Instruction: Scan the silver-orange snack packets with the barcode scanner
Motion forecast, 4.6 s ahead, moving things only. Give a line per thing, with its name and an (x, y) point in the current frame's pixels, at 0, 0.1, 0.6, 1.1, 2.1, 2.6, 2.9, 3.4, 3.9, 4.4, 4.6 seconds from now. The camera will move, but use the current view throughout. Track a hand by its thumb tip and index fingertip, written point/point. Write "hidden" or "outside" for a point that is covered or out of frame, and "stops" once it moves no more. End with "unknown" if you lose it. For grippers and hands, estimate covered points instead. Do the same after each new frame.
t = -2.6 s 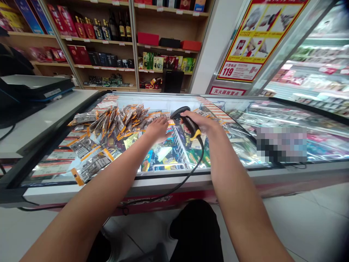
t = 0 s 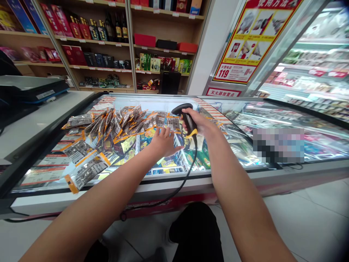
black and yellow barcode scanner: (187, 116) (189, 113) (189, 113) (188, 117) (217, 102) (185, 120) (186, 119) (215, 105) (201, 110) (191, 121) (191, 120)
silver-orange snack packet: hidden hidden hidden hidden hidden (172, 126) (172, 125) (183, 118) (180, 118) (174, 122) (174, 121)
left hand: (185, 146)/(173, 132) (184, 137)/(173, 127) (180, 129)/(171, 121) (178, 130)/(170, 122) (207, 143)/(207, 131) (189, 145)/(178, 128) (188, 145)/(178, 128) (195, 136)/(188, 123) (193, 138)/(184, 126) (191, 137)/(178, 125) (191, 137)/(178, 125)
right hand: (182, 110)/(182, 117) (186, 107)/(184, 113) (185, 107)/(185, 114) (181, 112)/(185, 116) (222, 89)/(213, 98) (179, 114)/(181, 120) (180, 113)/(181, 119) (220, 93)/(215, 102) (199, 102)/(199, 107) (183, 115)/(186, 121) (185, 115)/(187, 120)

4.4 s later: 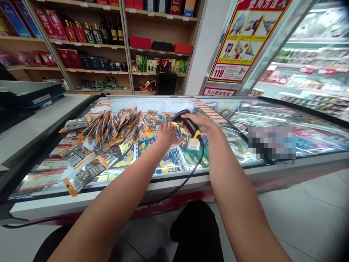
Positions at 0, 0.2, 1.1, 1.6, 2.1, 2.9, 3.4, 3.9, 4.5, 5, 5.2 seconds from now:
black and yellow barcode scanner: (187, 121) (187, 120) (202, 109) (211, 103) (229, 107) (199, 120) (215, 113) (209, 116) (205, 116) (218, 116) (205, 117)
silver-orange snack packet: (170, 122) (171, 122) (169, 121) (162, 119) hidden hidden hidden hidden hidden hidden hidden
silver-orange snack packet: hidden hidden hidden hidden hidden (171, 120) (174, 120) (186, 123) (185, 123) (168, 120) hidden
left hand: (187, 137)/(175, 125) (187, 137)/(175, 125) (187, 136)/(175, 125) (183, 136)/(169, 122) (204, 143)/(205, 132) (183, 133)/(177, 123) (183, 134)/(180, 122) (195, 141)/(190, 131) (196, 142)/(190, 130) (185, 132)/(174, 119) (194, 141)/(193, 128)

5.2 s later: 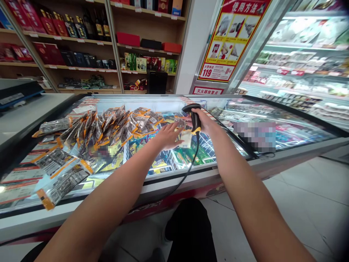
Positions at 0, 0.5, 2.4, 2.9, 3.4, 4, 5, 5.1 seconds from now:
black and yellow barcode scanner: (194, 115) hidden (193, 121) (192, 122) (191, 123) (184, 123) (160, 139) (160, 139)
left hand: (184, 140)/(183, 126) (184, 138)/(177, 126) (150, 124)/(146, 119) (155, 118)/(148, 115) (151, 123)/(143, 119) (118, 167)/(119, 174) outside outside

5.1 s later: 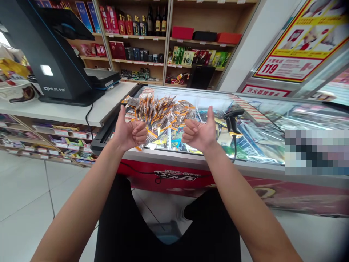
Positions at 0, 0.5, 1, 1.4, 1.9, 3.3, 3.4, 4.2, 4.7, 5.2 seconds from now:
black and yellow barcode scanner: (232, 119) (234, 116) (212, 111) (154, 106) (185, 92) (176, 99) (176, 99) (183, 107) (184, 109) (182, 103)
silver-orange snack packet: hidden hidden hidden hidden (204, 99) (230, 102) (225, 104) stops
silver-orange snack packet: hidden hidden hidden hidden hidden hidden hidden hidden (203, 103) (213, 101)
left hand: (121, 104)/(131, 126) (118, 104)/(134, 130) (171, 127)/(172, 130) (157, 109)/(158, 114) (185, 87)/(185, 98) (174, 91)/(178, 103) (174, 91)/(177, 102) (184, 101)/(182, 117) (185, 104)/(184, 118) (181, 97)/(181, 110)
right hand: (214, 102)/(199, 126) (216, 117)/(228, 119) (205, 126)/(208, 121) (190, 117)/(191, 117) (189, 114)/(195, 114) (216, 110)/(221, 109) (211, 108)/(216, 105) unknown

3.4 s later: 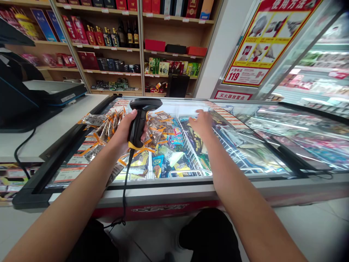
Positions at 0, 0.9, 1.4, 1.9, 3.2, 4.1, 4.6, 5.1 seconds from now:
black and yellow barcode scanner: (141, 119) (152, 128) (154, 131) (149, 124) (141, 117) (139, 115) (141, 118) (142, 119)
silver-orange snack packet: hidden hidden (180, 115) (190, 111) hidden hidden hidden hidden
silver-orange snack packet: hidden hidden hidden hidden (175, 105) (173, 107) (209, 118) (201, 127)
left hand: (138, 107)/(146, 120) (152, 119)/(154, 138) (154, 123)/(157, 139) (146, 115)/(152, 130) (138, 109)/(145, 124) (136, 107)/(144, 122) (139, 110)/(146, 122) (141, 108)/(147, 122)

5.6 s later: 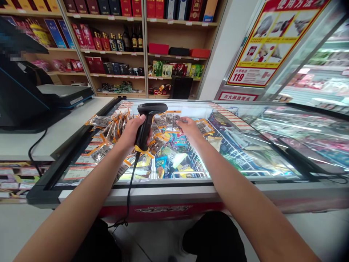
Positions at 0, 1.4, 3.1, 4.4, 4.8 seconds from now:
right hand: (174, 121)/(178, 121) (171, 122)/(175, 124) (168, 123)/(168, 125) (186, 119)/(184, 115) (159, 130)/(159, 123)

